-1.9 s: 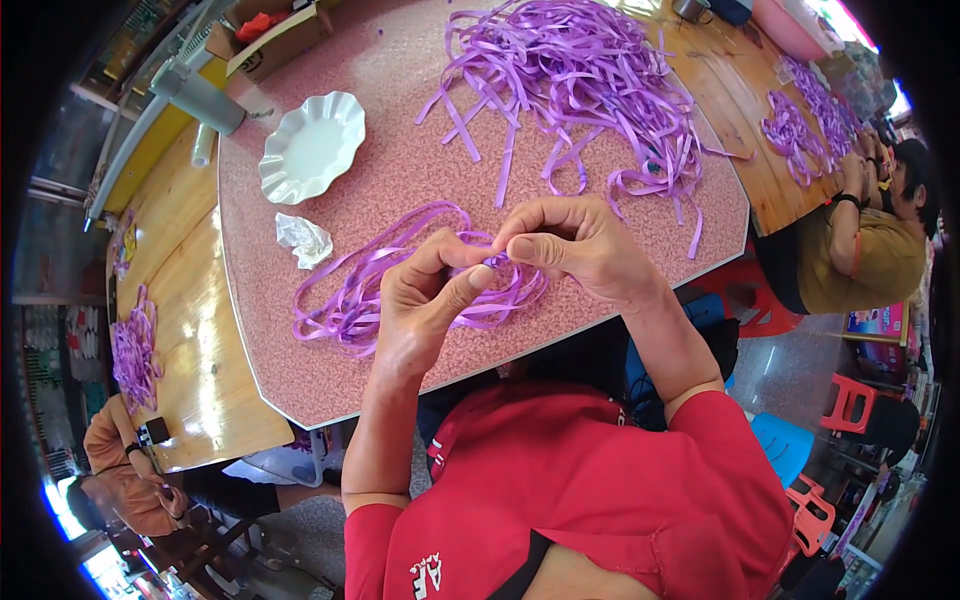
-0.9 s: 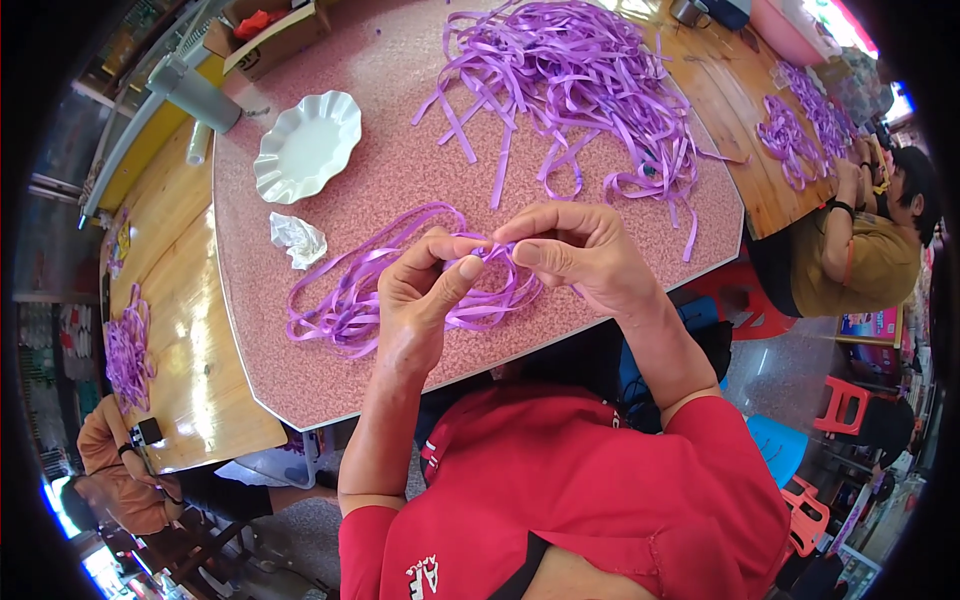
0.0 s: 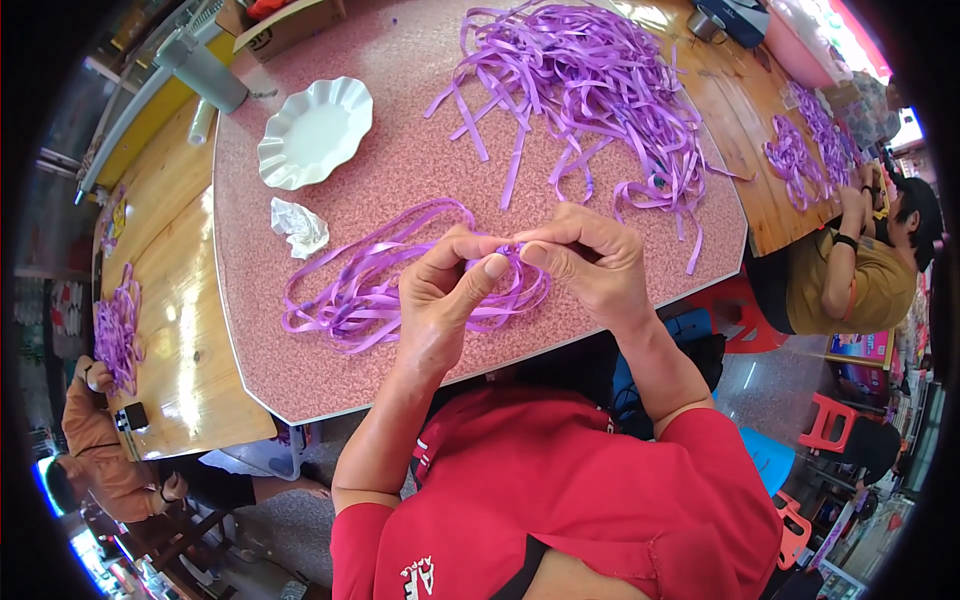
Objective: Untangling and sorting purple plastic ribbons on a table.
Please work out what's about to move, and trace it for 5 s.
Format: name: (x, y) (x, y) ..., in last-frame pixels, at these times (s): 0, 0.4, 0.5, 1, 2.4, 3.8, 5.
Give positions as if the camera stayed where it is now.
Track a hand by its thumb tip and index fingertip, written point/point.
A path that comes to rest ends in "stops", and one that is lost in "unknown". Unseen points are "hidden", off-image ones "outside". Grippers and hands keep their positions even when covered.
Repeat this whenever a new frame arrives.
purple ribbon with bead: (509, 252) (512, 263) (513, 264) (511, 262) (519, 272) (510, 272) (503, 266)
left hand: (503, 263)/(506, 250) (509, 274)/(510, 264) (511, 275)/(510, 263) (510, 271)/(510, 260) (515, 280)/(513, 270) (501, 277)/(498, 283) (491, 251)/(502, 268)
right hand: (528, 252)/(524, 236) (529, 270)/(522, 249) (530, 271)/(523, 251) (525, 274)/(523, 253) (533, 279)/(531, 258) (514, 286)/(516, 268) (505, 281)/(509, 264)

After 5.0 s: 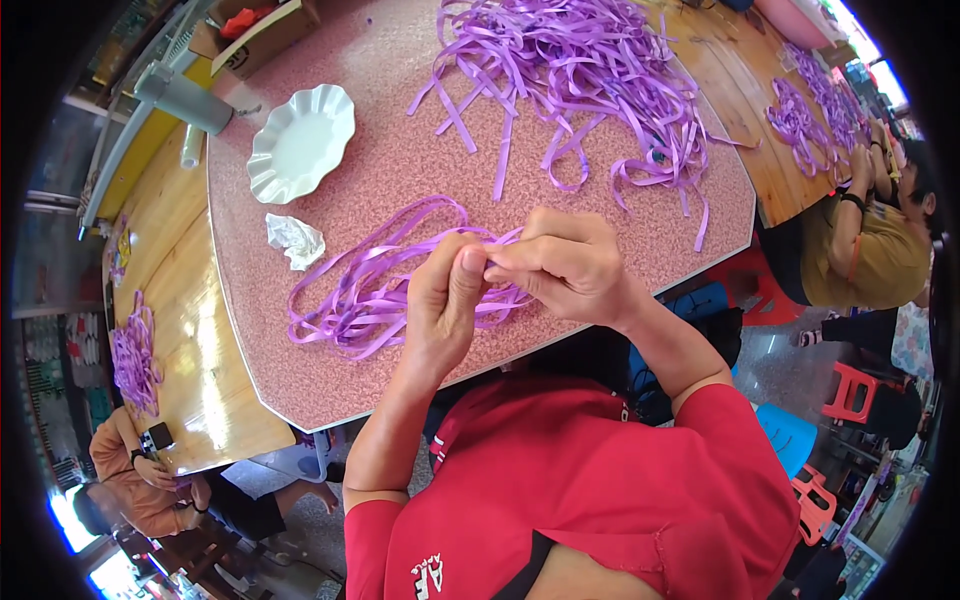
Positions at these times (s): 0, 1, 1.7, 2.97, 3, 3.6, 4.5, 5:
purple ribbon with bead: (492, 264) (481, 287) (484, 265) (487, 272) (487, 272) (494, 281) (485, 273) (483, 268)
left hand: (477, 251)/(493, 266) (466, 281)/(477, 280) (446, 259)/(478, 264) (484, 281)/(476, 272) (484, 281)/(476, 272) (485, 287)/(480, 282) (479, 279)/(478, 276) (470, 277)/(476, 268)
right hand: (496, 280)/(496, 262) (490, 297)/(488, 273) (491, 279)/(486, 254) (505, 279)/(496, 264) (505, 280)/(496, 265) (516, 273)/(498, 266) (499, 278)/(488, 266) (492, 271)/(487, 255)

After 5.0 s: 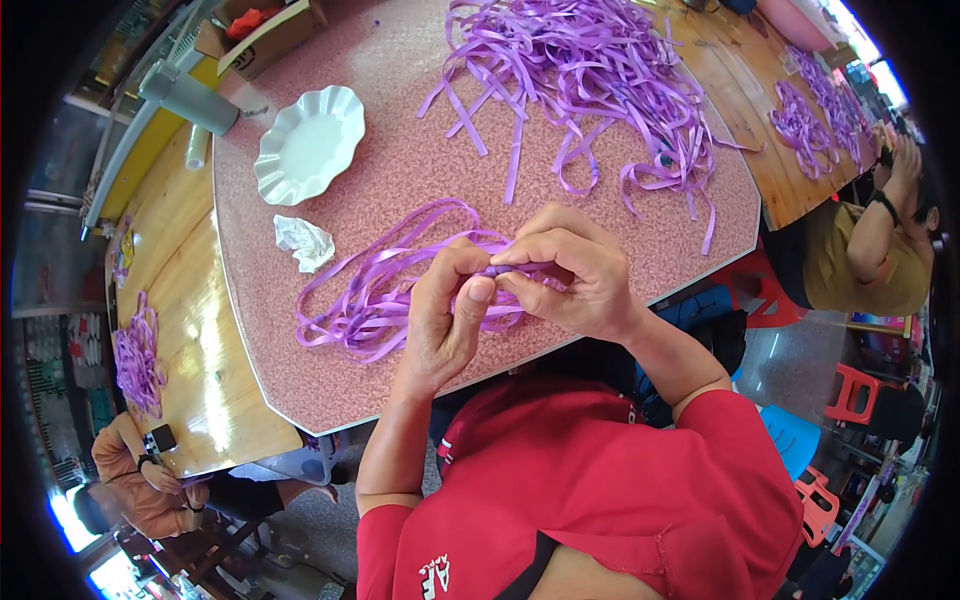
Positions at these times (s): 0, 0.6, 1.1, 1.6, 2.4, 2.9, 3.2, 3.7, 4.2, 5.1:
purple ribbon with bead: (499, 270) (489, 279) (483, 255) (479, 226) (471, 223) (464, 229) (459, 220) (466, 233) (461, 222) (456, 224)
left hand: (487, 278)/(492, 270) (472, 265)/(490, 279) (453, 237)/(484, 257) (439, 202)/(473, 251) (452, 216)/(478, 222) (453, 212)/(465, 225) (442, 205)/(462, 224) (455, 215)/(458, 227) (433, 204)/(465, 228) (436, 221)/(456, 231)
right hand: (509, 273)/(505, 257) (502, 281)/(498, 272) (487, 269)/(484, 249) (492, 237)/(480, 220) (480, 228)/(471, 213) (470, 224)/(465, 214) (467, 223)/(459, 209) (472, 229)/(464, 216) (467, 226)/(463, 212) (465, 235)/(462, 216)

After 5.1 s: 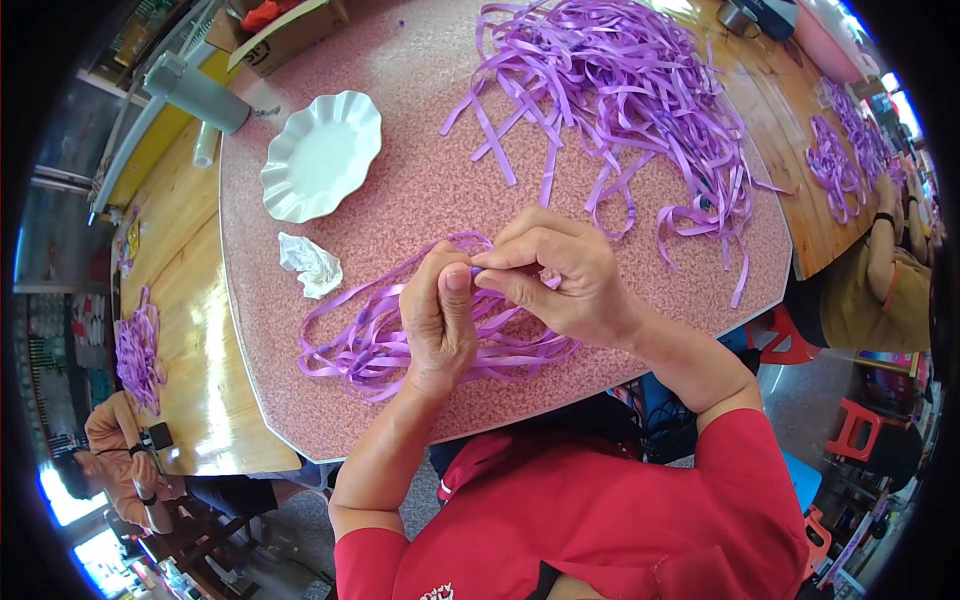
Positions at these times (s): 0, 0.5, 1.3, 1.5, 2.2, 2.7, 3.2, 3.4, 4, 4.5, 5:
purple ribbon with bead: (478, 271) (474, 279) (472, 265) (475, 265) (473, 287) (485, 278) (484, 294) (483, 295) (482, 289) (485, 274) (480, 271)
left hand: (457, 268)/(477, 274) (448, 273)/(473, 276) (445, 259)/(462, 274) (454, 262)/(467, 276) (447, 282)/(475, 287) (452, 276)/(480, 289) (456, 295)/(480, 290) (465, 295)/(483, 286) (457, 278)/(475, 289) stops
right hand: (488, 285)/(487, 265) (483, 291)/(484, 273) (487, 276)/(484, 257) (486, 277)/(486, 258) (481, 296)/(480, 276) (487, 291)/(484, 270) (494, 303)/(485, 284) (492, 304)/(481, 287) (489, 295)/(485, 279) (489, 281)/(485, 264) (491, 275)/(482, 253)

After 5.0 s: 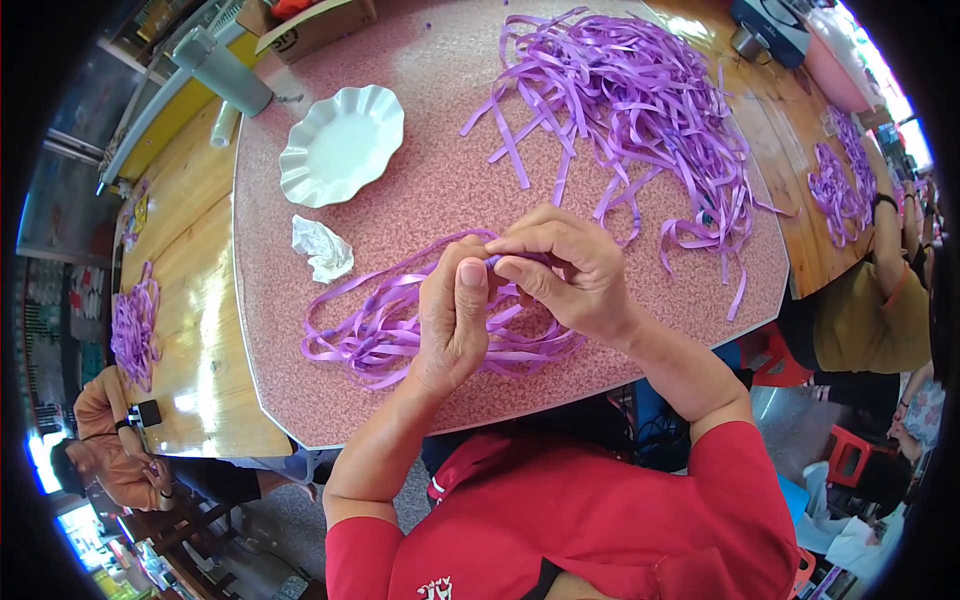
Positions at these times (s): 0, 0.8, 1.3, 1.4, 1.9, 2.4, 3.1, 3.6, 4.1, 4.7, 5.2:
purple ribbon with bead: (494, 262) (499, 264) (497, 282) (497, 287) (499, 287) (498, 275) (493, 277) (495, 289) (488, 269) (490, 268) (455, 315)
left hand: (472, 262)/(497, 265) (492, 267)/(495, 264) (486, 280)/(492, 280) (479, 282)/(494, 284) (487, 289)/(498, 279) (481, 275)/(489, 272) (485, 279)/(485, 272) (493, 291)/(491, 280) (468, 262)/(491, 268) (483, 277)/(478, 266) (412, 321)/(405, 319)
right hand: (504, 267)/(497, 245) (507, 270)/(505, 251) (502, 295)/(504, 280) (498, 301)/(500, 285) (501, 303)/(504, 276) (507, 286)/(510, 265) (503, 290)/(503, 269) (507, 299)/(507, 279) (503, 277)/(497, 260) (511, 280)/(499, 254) (676, 192)/(668, 171)

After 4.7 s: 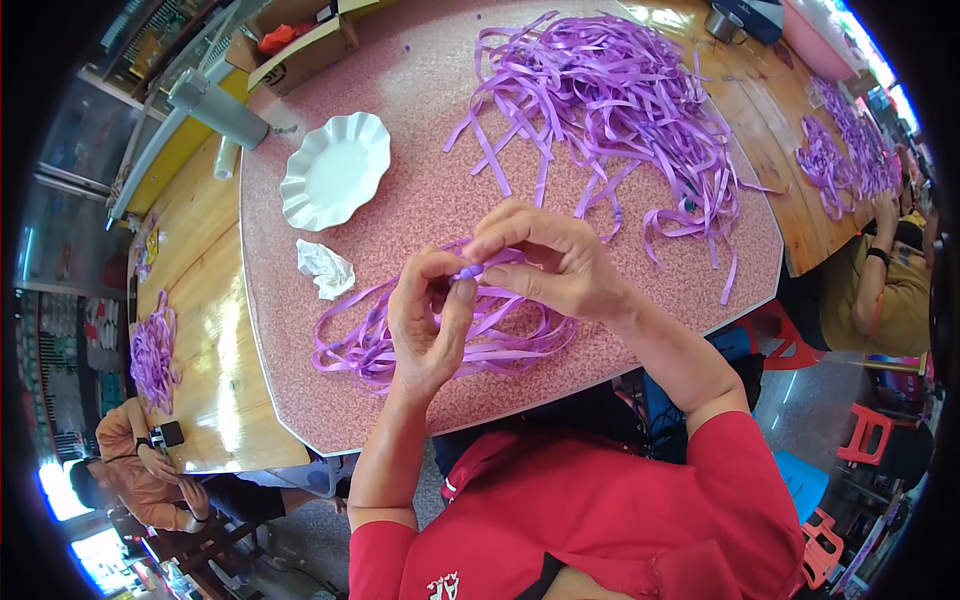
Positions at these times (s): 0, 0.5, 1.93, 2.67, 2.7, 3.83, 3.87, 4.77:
purple ribbon with bead: (471, 271) (448, 319) hidden hidden hidden hidden hidden hidden
purple ribbon with bead: hidden hidden (602, 303) (536, 229) (536, 227) (541, 241) (541, 241) (570, 309)
left hand: (467, 281)/(462, 272) (408, 327)/(402, 326) (565, 327)/(566, 272) (499, 281)/(485, 229) (494, 276)/(482, 227) (505, 267)/(509, 291) (505, 268)/(508, 290) (496, 327)/(497, 326)
right hand: (491, 281)/(475, 258) (642, 181)/(630, 161) (594, 334)/(595, 324) (525, 292)/(513, 272) (523, 288)/(512, 271) (532, 290)/(528, 278) (532, 291)/(528, 278) (539, 332)/(526, 310)

